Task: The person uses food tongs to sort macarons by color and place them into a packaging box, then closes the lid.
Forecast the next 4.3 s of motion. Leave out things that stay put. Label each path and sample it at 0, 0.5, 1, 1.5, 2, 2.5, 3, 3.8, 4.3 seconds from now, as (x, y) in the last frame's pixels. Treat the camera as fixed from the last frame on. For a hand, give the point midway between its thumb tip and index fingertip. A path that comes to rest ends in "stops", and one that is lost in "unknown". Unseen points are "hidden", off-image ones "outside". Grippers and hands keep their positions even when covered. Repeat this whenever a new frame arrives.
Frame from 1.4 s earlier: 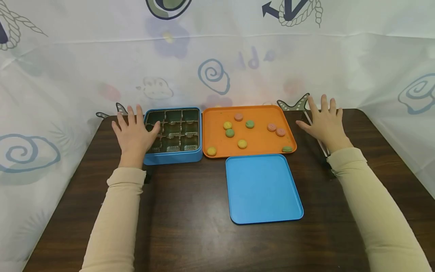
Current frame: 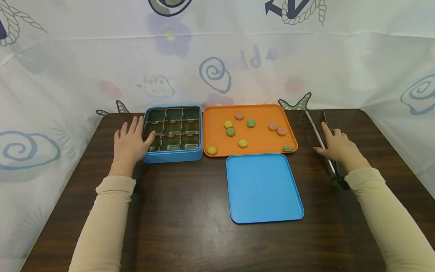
metal food tongs: (327, 147) (327, 145) (322, 130) (322, 127) (321, 128) (317, 141) (316, 145) (310, 142) (301, 129)
right hand: (312, 135) (313, 136) (322, 133) (323, 132) (325, 137) (322, 146) (322, 150) (317, 147) (309, 136)

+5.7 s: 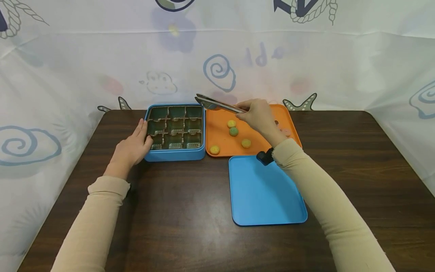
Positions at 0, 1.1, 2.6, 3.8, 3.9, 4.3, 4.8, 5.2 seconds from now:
metal food tongs: (223, 105) (208, 112) (249, 93) (301, 128) (301, 129) (302, 132) stops
right hand: (231, 112) (213, 119) (254, 104) (304, 134) (305, 136) (307, 139) (308, 142) (309, 143)

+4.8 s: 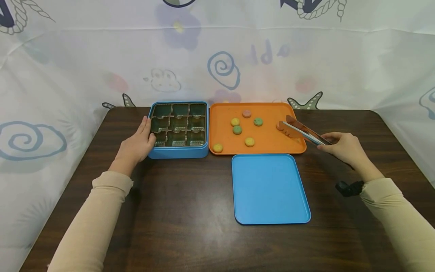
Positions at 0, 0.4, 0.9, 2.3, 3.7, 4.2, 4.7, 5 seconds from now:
metal food tongs: (307, 132) (308, 132) (305, 127) (231, 111) (218, 114) (247, 106) (281, 111) (289, 115)
right hand: (313, 141) (314, 142) (311, 136) (240, 121) (226, 123) (255, 116) (287, 122) (295, 125)

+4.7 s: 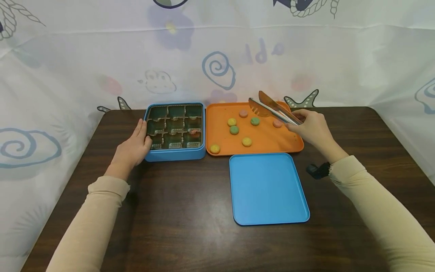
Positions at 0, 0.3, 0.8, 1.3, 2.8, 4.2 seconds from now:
metal food tongs: (277, 110) (285, 114) (291, 120) (293, 122) (292, 119) (225, 125)
right hand: (283, 120) (291, 124) (297, 129) (298, 132) (297, 129) (234, 134)

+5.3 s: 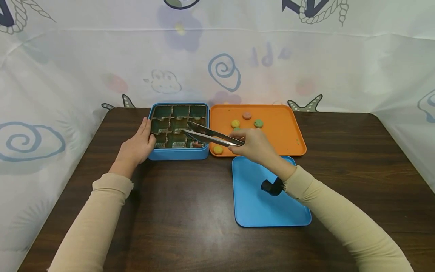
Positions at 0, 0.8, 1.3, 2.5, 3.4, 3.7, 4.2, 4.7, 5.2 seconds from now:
metal food tongs: (215, 136) (240, 118) (263, 114) (272, 124) (272, 123) (273, 121) (263, 108) (238, 103) (214, 104)
right hand: (223, 144) (247, 128) (269, 123) (279, 132) (278, 132) (279, 130) (271, 118) (245, 114) (221, 116)

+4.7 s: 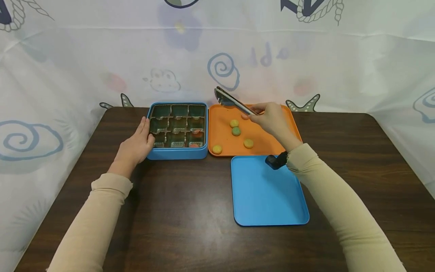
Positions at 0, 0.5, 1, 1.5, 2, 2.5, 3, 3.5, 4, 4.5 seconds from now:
metal food tongs: (237, 103) (213, 104) (197, 106) (195, 109) (204, 109) (221, 104) (243, 104) (256, 110) (259, 115) (258, 116)
right hand: (244, 114) (220, 116) (204, 117) (201, 119) (211, 118) (226, 114) (247, 115) (261, 120) (264, 123) (264, 126)

